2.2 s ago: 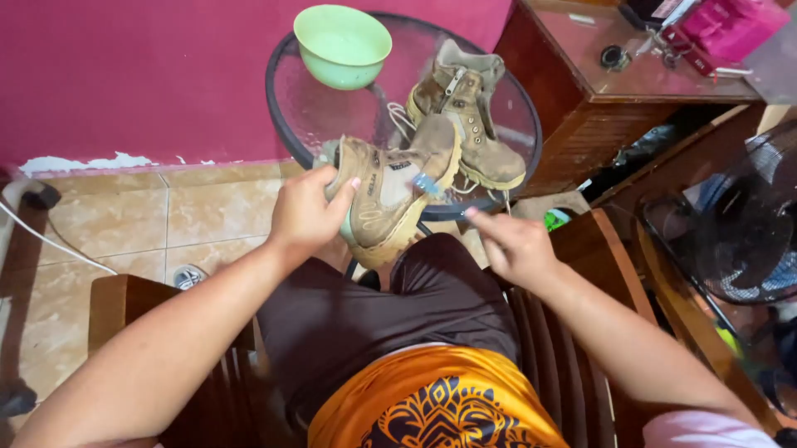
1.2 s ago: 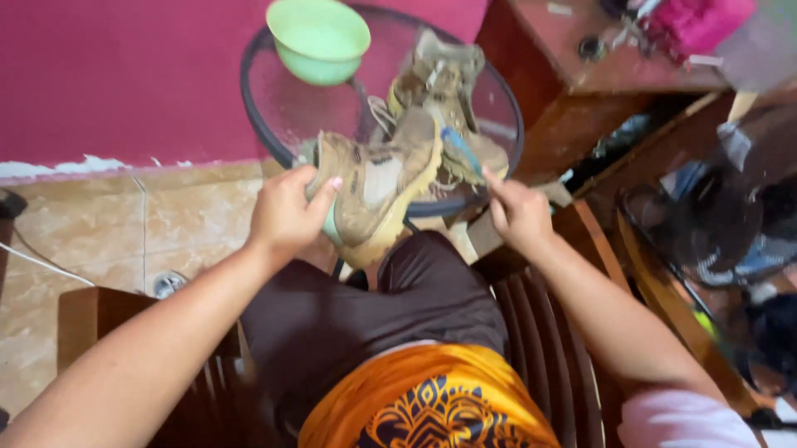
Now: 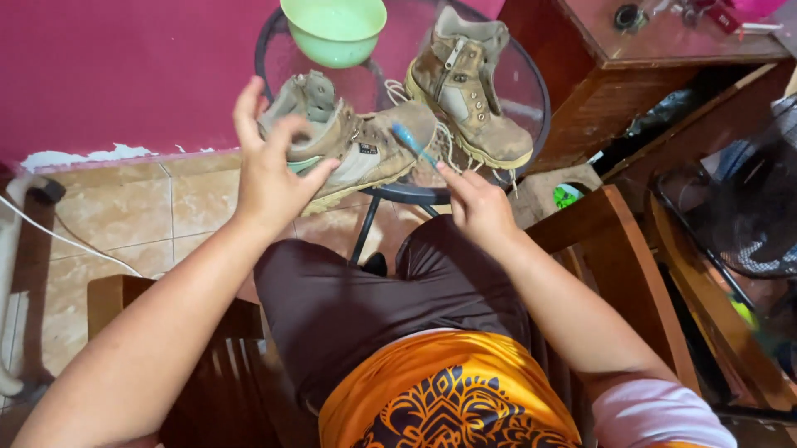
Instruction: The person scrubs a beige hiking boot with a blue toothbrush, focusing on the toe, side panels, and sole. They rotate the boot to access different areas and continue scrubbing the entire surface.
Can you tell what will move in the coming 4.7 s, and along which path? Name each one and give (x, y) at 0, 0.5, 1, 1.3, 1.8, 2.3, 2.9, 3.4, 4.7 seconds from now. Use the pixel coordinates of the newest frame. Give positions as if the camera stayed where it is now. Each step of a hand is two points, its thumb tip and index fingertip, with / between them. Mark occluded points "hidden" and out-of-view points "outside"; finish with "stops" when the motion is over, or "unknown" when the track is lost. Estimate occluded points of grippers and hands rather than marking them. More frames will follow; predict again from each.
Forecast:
beige hiking boot: (349, 146) (343, 145) (347, 140) (345, 143) (346, 147) (368, 157) (383, 176) (384, 159) (389, 160)
blue toothbrush: (421, 151) (444, 128) (454, 148) (481, 144) (456, 151) (444, 165) (478, 146) (481, 124) (460, 134)
left hand: (337, 161)/(309, 126) (337, 158)/(272, 103) (326, 147)/(272, 101) (323, 147)/(270, 105) (325, 155)/(278, 97) (340, 179)/(304, 104) (345, 195)/(337, 140) (348, 185)/(332, 141) (332, 180)/(347, 145)
right hand: (455, 191)/(441, 173) (463, 170)/(454, 143) (480, 188)/(468, 164) (493, 186)/(488, 163) (486, 189)/(469, 169) (489, 195)/(461, 174) (510, 182)/(493, 158) (508, 180)/(494, 146) (496, 186)/(479, 155)

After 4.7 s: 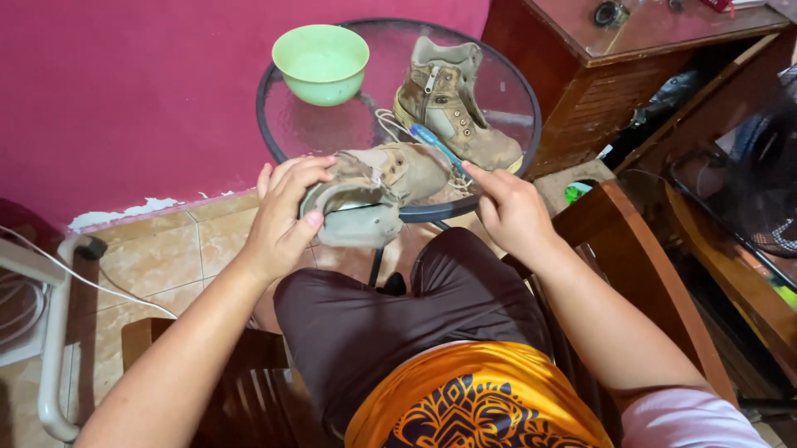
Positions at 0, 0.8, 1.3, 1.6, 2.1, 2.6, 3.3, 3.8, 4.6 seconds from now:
beige hiking boot: (371, 187) (395, 197) (388, 196) (387, 196) (382, 196) (380, 202) (386, 193) (381, 200) (386, 169)
blue toothbrush: (445, 152) (417, 166) (410, 198) (396, 209) (381, 221) (362, 175) (362, 155) (360, 199) (342, 140)
left hand: (319, 212)/(333, 178) (391, 269)/(386, 208) (368, 263)/(336, 173) (364, 259)/(336, 169) (363, 262)/(328, 169) (364, 257)/(316, 161) (369, 249)/(308, 155) (361, 252)/(302, 154) (363, 215)/(344, 211)
right hand: (486, 197)/(465, 169) (458, 205)/(440, 184) (450, 220)/(426, 205) (440, 219)/(420, 213) (427, 219)/(406, 217) (398, 165)/(394, 171) (400, 139)/(410, 143) (389, 172)/(385, 175) (377, 130)/(394, 127)

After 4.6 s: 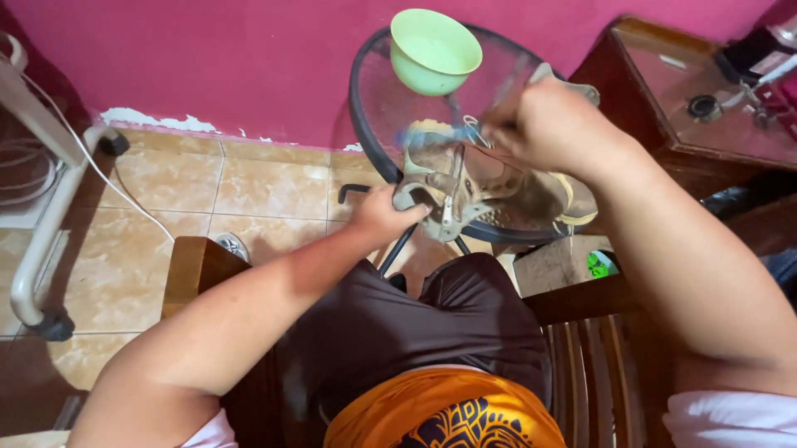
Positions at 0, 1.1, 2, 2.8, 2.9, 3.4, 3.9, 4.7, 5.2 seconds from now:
blue toothbrush: (448, 134) (497, 83) (489, 91) (471, 131) (460, 127) (467, 111) (469, 160) (509, 153) (499, 172)
left hand: (430, 212)/(407, 202) (410, 199)/(417, 176) (435, 207)/(418, 161) (430, 204)/(405, 171) (432, 208)/(407, 171) (443, 218)/(415, 182) (441, 210)/(418, 180) (435, 210)/(422, 152) (431, 231)/(434, 171)
right hand: (488, 137)/(503, 140) (543, 109)/(552, 111) (538, 108)/(514, 94) (512, 146)/(485, 134) (510, 152)/(485, 137) (500, 131)/(493, 128) (514, 180)/(492, 168) (548, 182)/(529, 168) (544, 202)/(525, 185)

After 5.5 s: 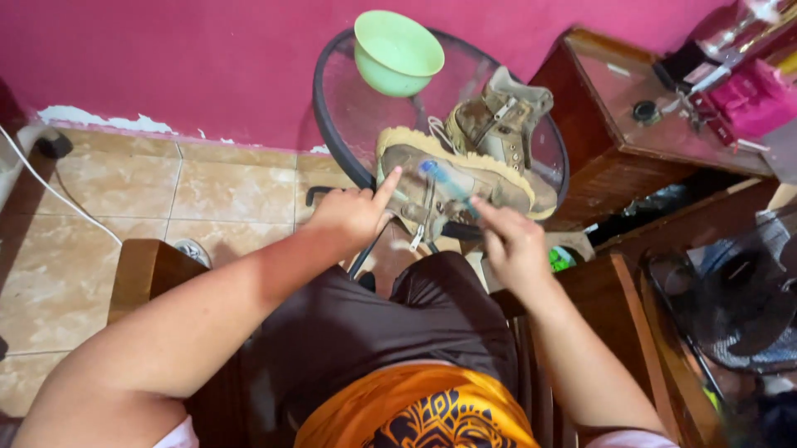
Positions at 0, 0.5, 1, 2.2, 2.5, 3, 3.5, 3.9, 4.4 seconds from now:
beige hiking boot: (446, 182) (452, 184) (450, 184) (456, 192) (460, 193) (451, 200) stops
blue toothbrush: (453, 188) (465, 218) (445, 233) (453, 217) (446, 216) (465, 193) (488, 204) (468, 206) (451, 223)
left hand: (388, 216)/(397, 169) (403, 220)/(399, 174) (404, 211)/(398, 170) (416, 223)/(406, 155) (420, 231)/(412, 155) (410, 239)/(399, 157) (412, 243)/(408, 164) (406, 243)/(405, 169) (407, 248)/(406, 171)
right hand: (485, 227)/(471, 205) (465, 256)/(456, 254) (456, 262)/(448, 254) (459, 250)/(453, 249) (458, 250)/(453, 254) (465, 232)/(457, 246) (484, 242)/(468, 239) (464, 244)/(452, 265) (452, 257)/(442, 263)

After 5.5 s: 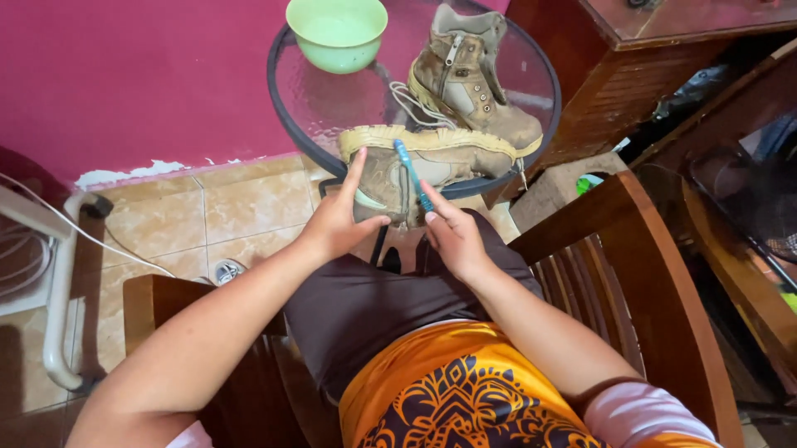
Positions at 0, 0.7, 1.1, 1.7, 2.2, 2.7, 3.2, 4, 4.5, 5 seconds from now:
blue toothbrush: (415, 178) (429, 179) (440, 175) (461, 170) (435, 187) (430, 185) (450, 173) (425, 182) (429, 180) (441, 193)
left hand: (394, 220)/(368, 144) (392, 225)/(368, 144) (389, 221)/(363, 144) (385, 211)/(354, 142) (383, 210)/(353, 143) (390, 202)/(354, 140) (391, 206)/(354, 145) (389, 204)/(351, 141) (390, 208)/(351, 142) (382, 199)/(347, 144)
right hand: (430, 214)/(421, 183) (446, 215)/(444, 185) (452, 212)/(453, 182) (468, 209)/(471, 179) (448, 219)/(445, 191) (444, 217)/(439, 190) (459, 212)/(459, 182) (442, 211)/(434, 185) (446, 213)/(438, 186) (454, 229)/(450, 201)

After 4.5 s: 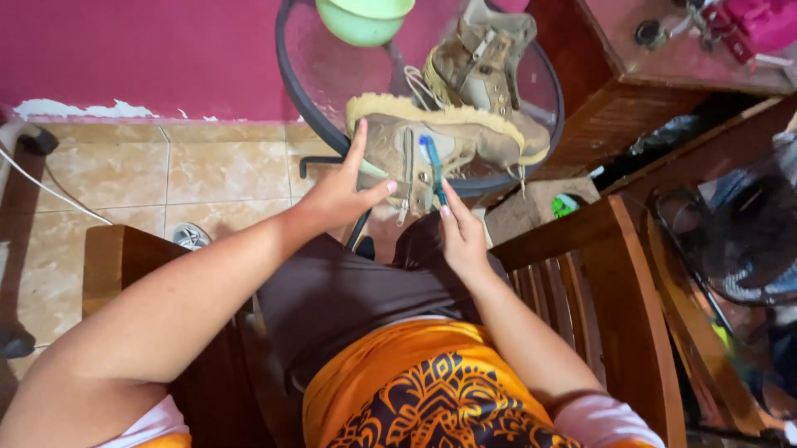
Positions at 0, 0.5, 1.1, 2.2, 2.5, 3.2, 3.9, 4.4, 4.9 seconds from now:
blue toothbrush: (436, 172) (446, 187) (430, 218) (434, 218) (441, 213) (437, 201) (455, 170) (453, 172) (459, 174)
left hand: (401, 192)/(369, 116) (389, 182)/(360, 118) (389, 179)/(359, 118) (394, 175)/(361, 113) (391, 176)/(361, 116) (392, 182)/(362, 119) stops
right hand: (447, 207)/(444, 179) (452, 225)/(453, 196) (438, 251)/(435, 224) (438, 251)/(436, 223) (443, 245)/(444, 216) (440, 233)/(442, 206) (456, 208)/(464, 179) (455, 209)/(455, 182) (466, 204)/(465, 177)

